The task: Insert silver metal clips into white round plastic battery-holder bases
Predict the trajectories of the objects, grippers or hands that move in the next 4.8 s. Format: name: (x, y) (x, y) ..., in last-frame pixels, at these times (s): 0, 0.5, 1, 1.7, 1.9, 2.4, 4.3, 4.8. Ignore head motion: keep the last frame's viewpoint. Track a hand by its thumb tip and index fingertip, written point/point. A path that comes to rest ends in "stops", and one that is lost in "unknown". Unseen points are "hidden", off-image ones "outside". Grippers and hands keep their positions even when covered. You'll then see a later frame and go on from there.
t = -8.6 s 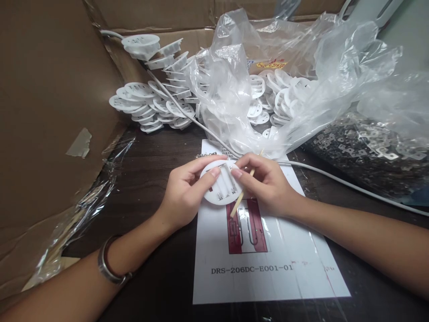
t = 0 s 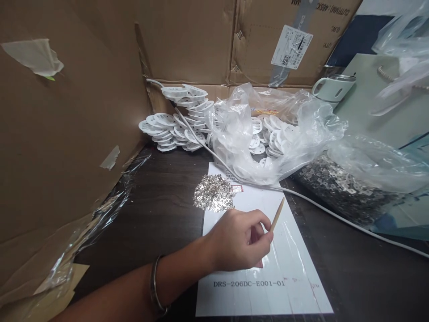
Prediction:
white round battery-holder base: hidden hidden hidden (293, 139) (230, 173) (206, 178) (213, 182) (212, 181)
thin wooden stick: (273, 225) (269, 213) (254, 144) (302, 139) (268, 197) (251, 203) hidden hidden
left hand: (270, 237)/(268, 241) (264, 220)/(263, 212) (228, 189)/(219, 204) (219, 181)/(228, 195) (205, 175)/(232, 190) (210, 172)/(213, 177) (216, 176)/(218, 179) (216, 176)/(217, 178)

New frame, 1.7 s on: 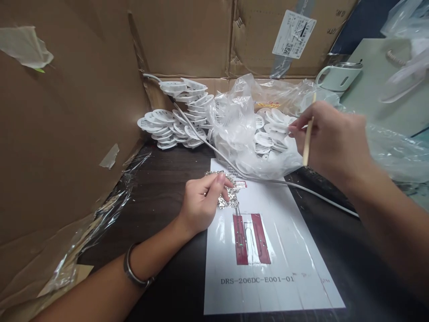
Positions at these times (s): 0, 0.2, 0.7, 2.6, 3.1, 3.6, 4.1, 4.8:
white round battery-holder base: (300, 130) (235, 167) (209, 173) (217, 177) (216, 176) (217, 178) (220, 179) (232, 198)
thin wooden stick: (310, 129) (276, 190) (256, 198) hidden hidden (251, 193) (269, 187) (263, 189)
left hand: (223, 175)/(233, 190) (209, 169)/(236, 185) (213, 166)/(216, 173) (220, 171)/(222, 174) (220, 171)/(221, 173) (221, 173)/(222, 175) (224, 174)/(224, 164) (237, 192)/(238, 187)
right hand: (292, 133)/(294, 133) (258, 182)/(259, 189) (238, 195)/(238, 197) unknown

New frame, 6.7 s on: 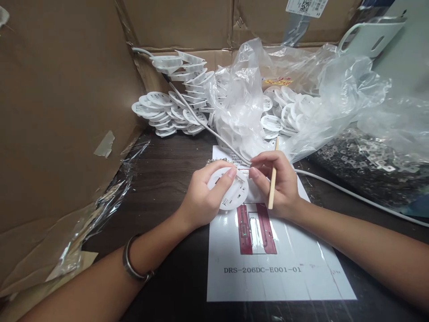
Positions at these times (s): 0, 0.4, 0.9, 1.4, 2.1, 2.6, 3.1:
white round battery-holder base: (229, 188) (230, 190) (235, 194) stops
thin wooden stick: (274, 173) (269, 166) (267, 163) (269, 162) (273, 163) (272, 163) (267, 164)
left hand: (236, 171)/(238, 177) (237, 173)/(239, 179) (237, 173)/(246, 184) (241, 178)/(246, 183) (248, 186)/(247, 183) (240, 177)/(247, 185) (238, 176)/(247, 185)
right hand: (249, 175)/(252, 164) (260, 170)/(260, 136) (250, 169)/(256, 141) (247, 172)/(254, 146) (249, 171)/(258, 146) (252, 170)/(257, 146) (247, 172)/(250, 149)

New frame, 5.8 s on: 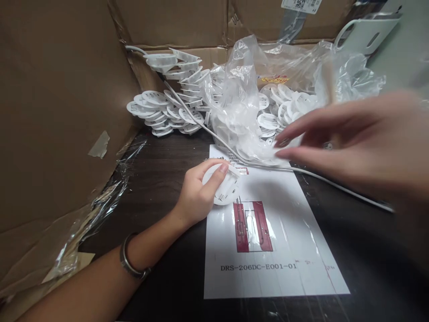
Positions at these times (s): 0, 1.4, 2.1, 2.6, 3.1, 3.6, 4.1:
thin wooden stick: (331, 103) (269, 164) (266, 162) (264, 162) (268, 163) (268, 162) (259, 173)
left hand: (228, 166)/(231, 170) (225, 164)/(234, 175) (235, 174)/(233, 173) (234, 172)/(233, 170) (226, 168)/(230, 169) (232, 172)/(234, 173) (234, 176)/(237, 172)
right hand: (269, 170)/(266, 167) (241, 177)/(236, 177) (242, 173)/(238, 174) (238, 175)/(235, 175) (240, 176)/(239, 178) (239, 178)/(243, 182) (233, 183)/(241, 181)

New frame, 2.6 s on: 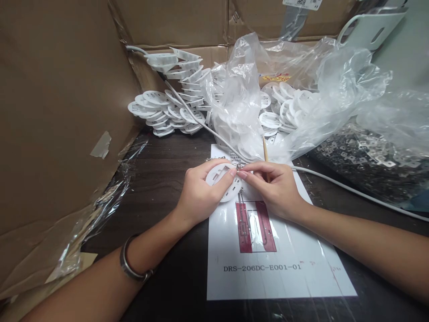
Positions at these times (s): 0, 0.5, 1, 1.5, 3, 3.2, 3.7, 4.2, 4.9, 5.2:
thin wooden stick: (266, 161) (270, 162) (271, 161) (262, 172) (273, 169) stops
left hand: (236, 171)/(235, 170) (228, 167)/(232, 168) (234, 171)/(236, 172) (236, 175)/(239, 171) (232, 175)/(233, 171) stops
right hand: (240, 174)/(237, 174) (242, 175)/(242, 178) (241, 177)/(245, 182) (235, 183)/(243, 181) (245, 173)/(241, 171) (245, 173)/(243, 172) (243, 175)/(239, 173) stops

